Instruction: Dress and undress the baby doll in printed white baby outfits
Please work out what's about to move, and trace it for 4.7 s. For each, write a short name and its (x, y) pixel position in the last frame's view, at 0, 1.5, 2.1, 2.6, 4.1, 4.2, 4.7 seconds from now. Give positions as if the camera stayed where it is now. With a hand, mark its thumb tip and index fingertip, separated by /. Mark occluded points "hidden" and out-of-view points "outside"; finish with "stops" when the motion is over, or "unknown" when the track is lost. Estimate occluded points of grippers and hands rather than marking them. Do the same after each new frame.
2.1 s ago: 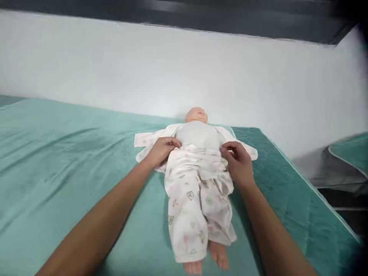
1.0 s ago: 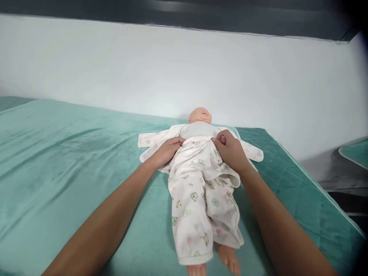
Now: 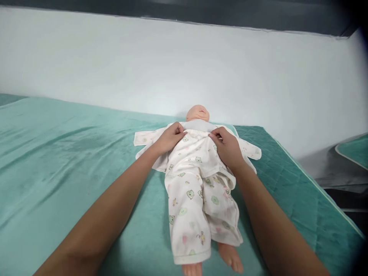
left hand: (188, 134)/(183, 135) (183, 128)/(180, 129) (189, 125)/(192, 129) (195, 135)/(191, 134) (181, 131)/(180, 137) (179, 130)/(179, 137) (172, 150)/(175, 146)
right hand: (211, 134)/(212, 138) (214, 139)/(215, 143) (214, 132)/(217, 135) (219, 129)/(223, 131) (221, 144)/(223, 149) (222, 150)/(223, 154) (218, 157)/(219, 157)

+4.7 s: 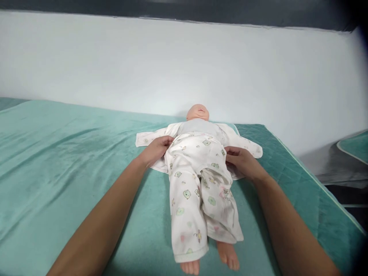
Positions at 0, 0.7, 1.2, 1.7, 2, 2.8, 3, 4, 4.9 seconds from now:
printed white baby pants: (201, 190) (200, 189) (201, 189) (203, 189) (204, 190) (206, 191) (208, 191) (211, 195) (210, 196)
left hand: (173, 151)/(176, 146) (175, 153)/(178, 146) (174, 150)/(179, 150) (183, 149)/(188, 146) (186, 153)/(189, 147) unknown
right hand: (220, 157)/(220, 156) (220, 158)/(225, 160) (225, 150)/(227, 148) (217, 156)/(223, 150) (220, 155)/(224, 149) (224, 152)/(219, 149) stops

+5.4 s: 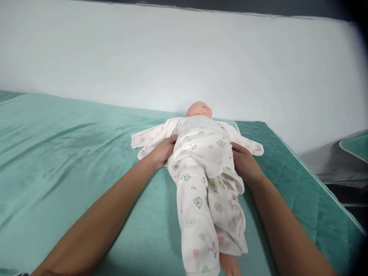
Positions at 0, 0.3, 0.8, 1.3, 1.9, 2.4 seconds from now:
left hand: (187, 149)/(191, 144) (184, 147)/(190, 145) (187, 146)/(190, 145) (184, 138)/(189, 136) (188, 143)/(192, 138) (188, 143)/(191, 137)

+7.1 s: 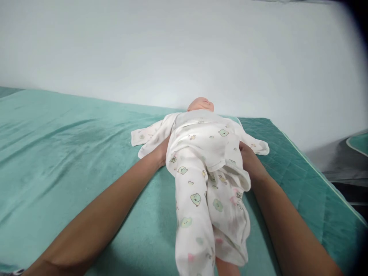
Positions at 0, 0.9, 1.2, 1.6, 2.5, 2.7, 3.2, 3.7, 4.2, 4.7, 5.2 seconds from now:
printed white baby pants: (207, 190) (210, 198) (208, 195) (204, 195) (206, 197) (205, 195) (202, 184) (204, 185) (204, 187) (201, 183) (201, 184)
baby doll: (203, 126) (207, 128) (204, 131) (202, 132) (199, 133) stops
right hand: (221, 149)/(219, 141) (223, 144)/(221, 142) (225, 145)/(223, 141) (225, 145)/(227, 142) (227, 142)/(226, 142) (225, 134)/(225, 133) (216, 126)/(216, 128) (213, 123)/(212, 127) (211, 119)/(212, 124) (216, 125)/(215, 132) (212, 119)/(215, 126)

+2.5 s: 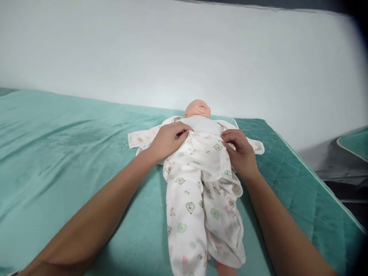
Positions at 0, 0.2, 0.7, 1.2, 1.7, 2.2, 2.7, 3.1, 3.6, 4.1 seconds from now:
printed white baby pants: (202, 195) (202, 194) (199, 182) (200, 184) (201, 185) (197, 182) (198, 183) (199, 183) (199, 183) (197, 180)
left hand: (187, 133)/(194, 134) (187, 130)/(191, 133) (191, 134)/(189, 133) (187, 130)/(181, 134) (178, 124)/(174, 130) (170, 122)/(169, 126) (169, 123)/(170, 126) (175, 127)/(176, 127) (190, 117)/(186, 119) (190, 120)/(191, 120)
right hand: (222, 142)/(222, 142) (220, 134)/(220, 133) (212, 126)/(212, 128) (209, 124)/(208, 128) (207, 120)/(208, 125) (212, 126)/(211, 132) (209, 120)/(211, 126) (209, 122)/(210, 125) (212, 123)/(210, 126) (211, 125)/(214, 130)

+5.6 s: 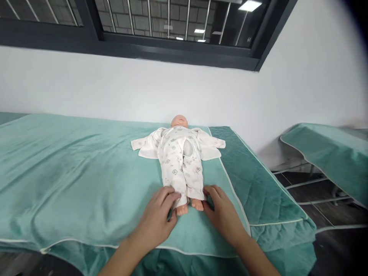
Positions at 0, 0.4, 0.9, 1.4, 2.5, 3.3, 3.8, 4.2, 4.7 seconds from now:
printed white baby pants: (181, 163) (178, 164) (179, 167) (181, 169) (181, 171) (180, 166) (179, 168) stops
left hand: (173, 211)/(184, 198) (167, 205)/(172, 208) (166, 209)/(172, 200) (169, 207)/(171, 206) (163, 148)/(165, 146) (169, 132)/(170, 133) (163, 131)/(163, 132) (168, 132)/(170, 129) (165, 131)/(168, 129)
right hand: (205, 201)/(200, 194) (203, 204)/(194, 199) (206, 210)/(200, 200) (197, 218)/(192, 203) (194, 159)/(195, 145) (184, 134)/(182, 128) (183, 135)/(181, 129) (181, 134)/(179, 128) (194, 130)/(191, 129)

